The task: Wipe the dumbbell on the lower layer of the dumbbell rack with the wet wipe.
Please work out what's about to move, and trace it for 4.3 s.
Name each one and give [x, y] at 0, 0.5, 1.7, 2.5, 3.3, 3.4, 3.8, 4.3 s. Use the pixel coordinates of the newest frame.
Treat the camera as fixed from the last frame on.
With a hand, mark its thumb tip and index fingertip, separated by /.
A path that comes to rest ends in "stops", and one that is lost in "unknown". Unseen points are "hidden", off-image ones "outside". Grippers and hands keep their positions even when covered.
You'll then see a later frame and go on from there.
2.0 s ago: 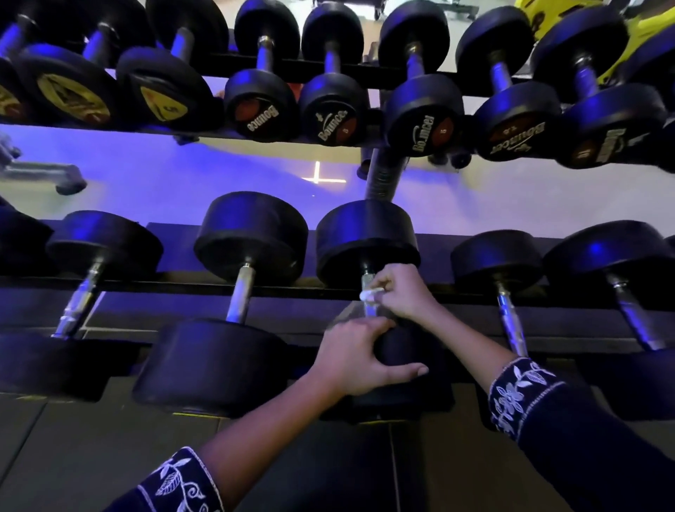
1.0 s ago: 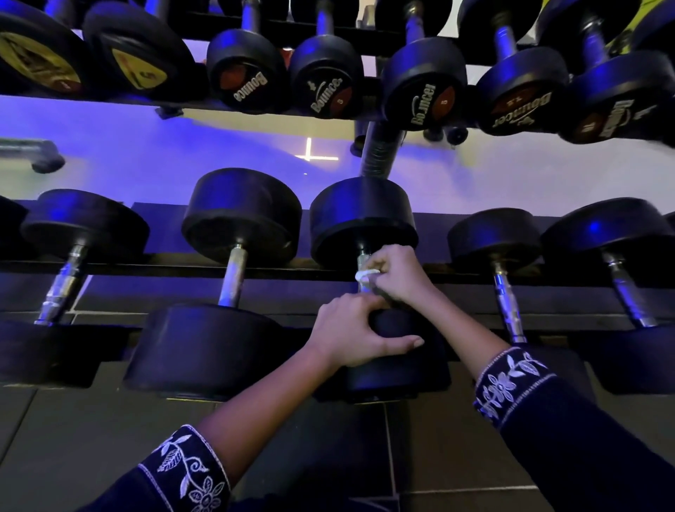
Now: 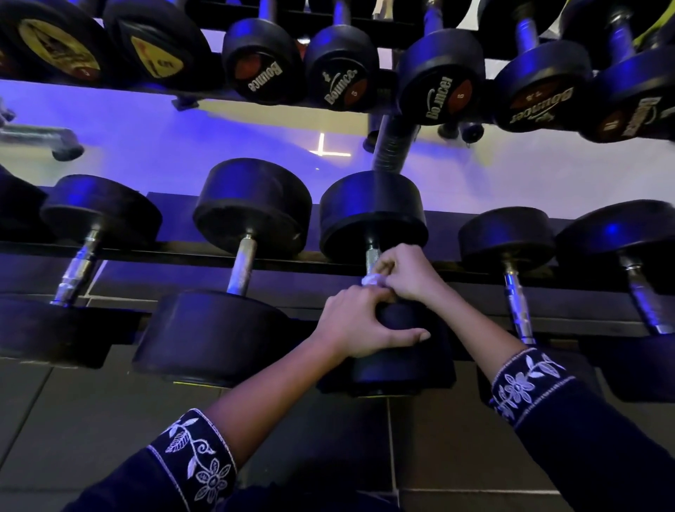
white wet wipe: [373, 280] [378, 258] [391, 290] [389, 265] [389, 277] [386, 263] [370, 262] [367, 265]
right hand: [374, 281]/[374, 280] [387, 260]/[382, 257] [392, 298]/[387, 295] [387, 265]/[389, 263] [386, 281]/[388, 276] [387, 264]/[387, 261] [374, 263]/[370, 259] [377, 262]/[363, 262]

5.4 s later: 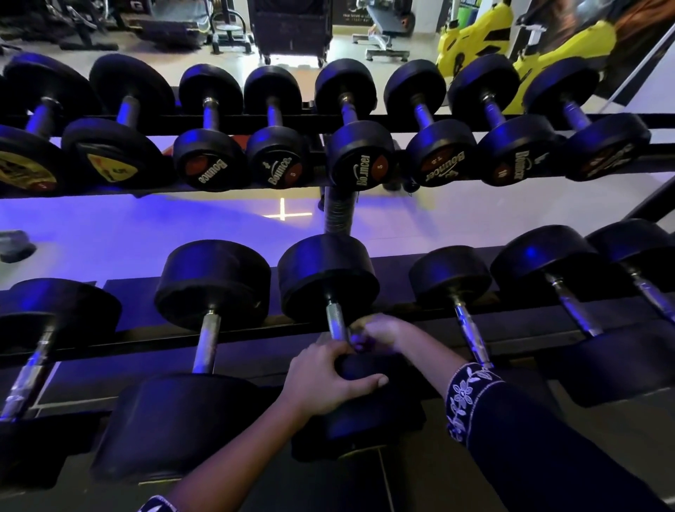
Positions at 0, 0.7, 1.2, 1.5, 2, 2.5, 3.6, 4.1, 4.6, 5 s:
white wet wipe: [355, 339] [354, 335] [354, 340] [360, 341] [369, 332] [474, 316] [477, 313] [464, 311] [461, 304] [466, 306]
left hand: [385, 378]/[361, 358] [386, 377]/[360, 364] [385, 376]/[357, 360] [384, 377]/[360, 355] [382, 375]/[354, 362] [526, 389]/[497, 355] [529, 386]/[493, 361] [531, 369]/[494, 369] stops
right hand: [355, 339]/[350, 335] [344, 335]/[341, 332] [354, 343]/[354, 344] [361, 343]/[362, 342] [376, 338]/[374, 331] [468, 313]/[473, 313] [482, 322]/[472, 314] [461, 313]/[460, 309] [462, 306]/[458, 304] [467, 305]/[463, 303]

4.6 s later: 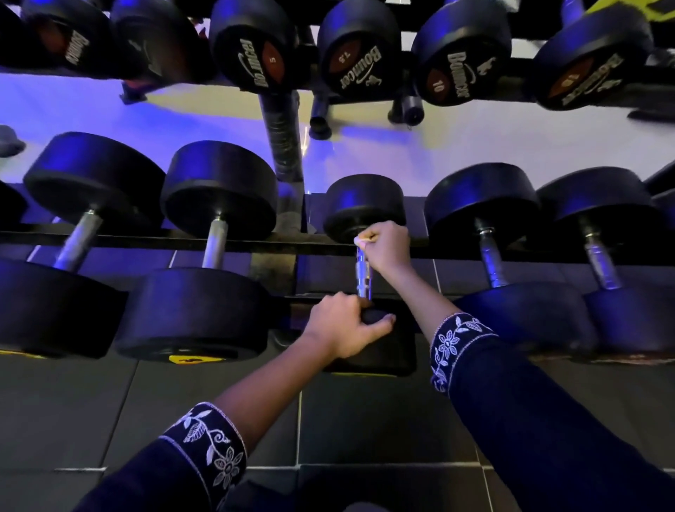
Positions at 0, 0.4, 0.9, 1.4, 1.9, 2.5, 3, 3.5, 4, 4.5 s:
white wet wipe: [362, 241] [367, 244] [364, 267] [364, 260] [359, 247] [357, 259] [360, 269] [368, 291] [375, 290] [377, 287]
right hand: [361, 243]/[359, 241] [367, 243]/[365, 241] [364, 262]/[366, 264] [365, 259]/[365, 260] [353, 247]/[358, 247] [352, 261]/[362, 260] [351, 272]/[364, 268] [361, 293]/[369, 288] [379, 301]/[371, 300] [382, 296]/[371, 292]

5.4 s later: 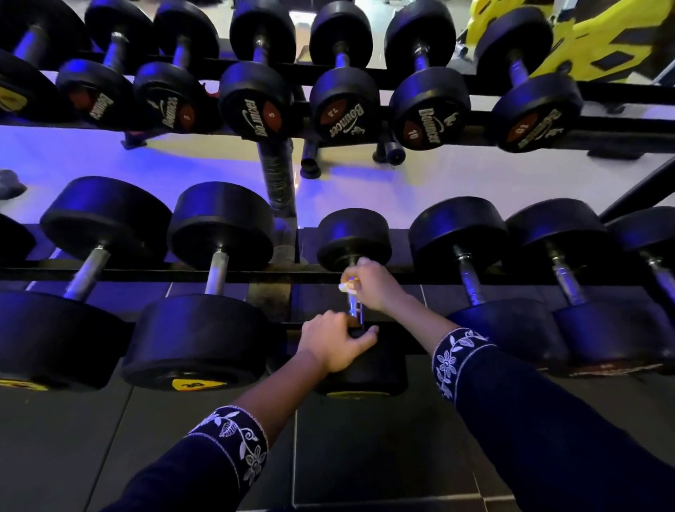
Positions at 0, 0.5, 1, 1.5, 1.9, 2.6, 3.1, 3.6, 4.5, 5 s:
white wet wipe: [347, 287] [348, 294] [351, 287] [347, 300] [361, 274] [363, 296] [360, 295] [357, 284] stops
left hand: [378, 327]/[355, 331] [376, 326]/[356, 333] [377, 327]/[357, 330] [376, 330]/[355, 326] [381, 331]/[356, 330] [378, 329]/[358, 325] [381, 329]/[358, 330] [380, 330]/[356, 333] [369, 317]/[361, 321] [365, 316]/[357, 323]
right hand: [348, 286]/[343, 283] [362, 292]/[348, 293] [357, 287]/[349, 287] [350, 300]/[348, 298] [371, 277]/[360, 274] [370, 300]/[366, 296] [356, 298]/[360, 296] [352, 284]/[360, 283] [360, 286]/[360, 286] [360, 288]/[357, 287]

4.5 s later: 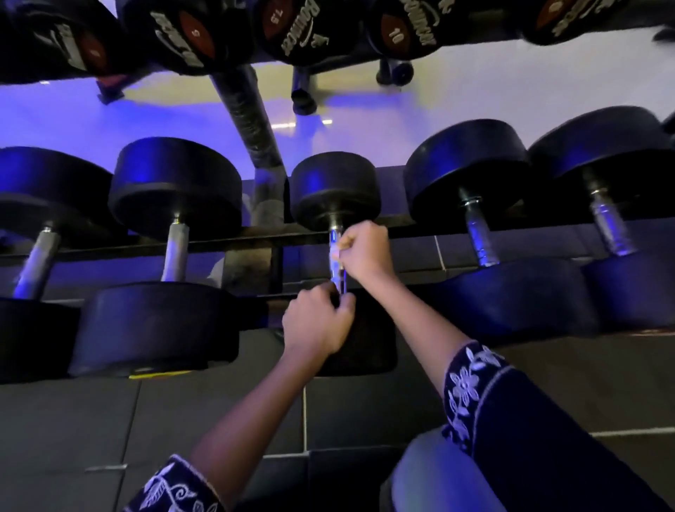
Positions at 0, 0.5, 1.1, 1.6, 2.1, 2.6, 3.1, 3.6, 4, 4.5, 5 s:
white wet wipe: [336, 255] [334, 255] [336, 276] [361, 257] [476, 226] [482, 242] [486, 244] [468, 201] [480, 204] [495, 248] [496, 260]
left hand: [347, 290]/[341, 293] [341, 290]/[335, 297] [338, 292]/[333, 300] [355, 290]/[350, 301] [495, 254]/[474, 269] [506, 237]/[481, 278] [495, 247]/[490, 280] stops
right hand: [339, 251]/[339, 251] [339, 254]/[335, 253] [336, 277]/[335, 274] [365, 262]/[359, 260] [486, 232]/[475, 234] [485, 241]/[483, 240] [492, 245]/[488, 243] [473, 205]/[472, 201] [482, 209]/[482, 204] [499, 250]/[497, 245] [500, 259]/[498, 251]

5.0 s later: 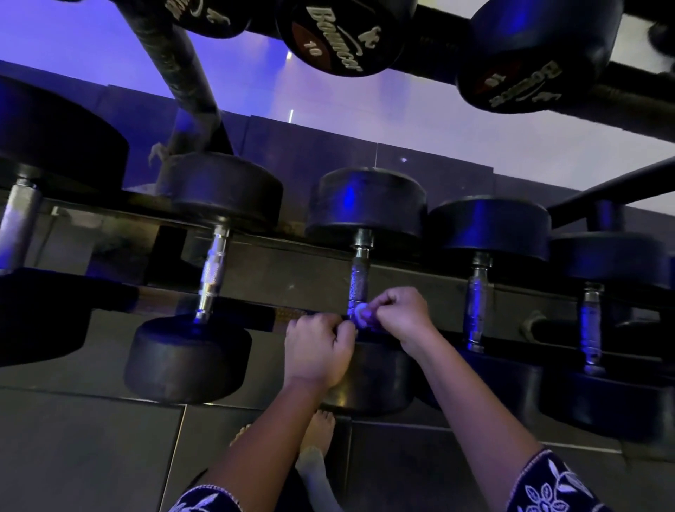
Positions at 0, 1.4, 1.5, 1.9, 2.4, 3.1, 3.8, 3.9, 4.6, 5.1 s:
white wet wipe: [363, 314] [345, 282] [346, 280] [345, 274] [347, 282] [347, 273] [408, 301] [452, 292] [479, 319] [477, 299]
left hand: [345, 323]/[336, 345] [345, 325]/[333, 347] [346, 325]/[334, 347] [345, 325]/[332, 346] [345, 323]/[335, 345] [344, 322]/[333, 346] [350, 316]/[340, 333] [379, 318]/[358, 331] [500, 354]/[473, 359] [505, 354]/[486, 363]
right hand: [368, 312]/[366, 307] [367, 275]/[349, 272] [366, 273]/[346, 269] [367, 266]/[348, 262] [366, 283]/[345, 281] [371, 271]/[355, 266] [414, 294]/[410, 286] [451, 279]/[453, 276] [473, 323]/[480, 318] [472, 302]/[481, 300]

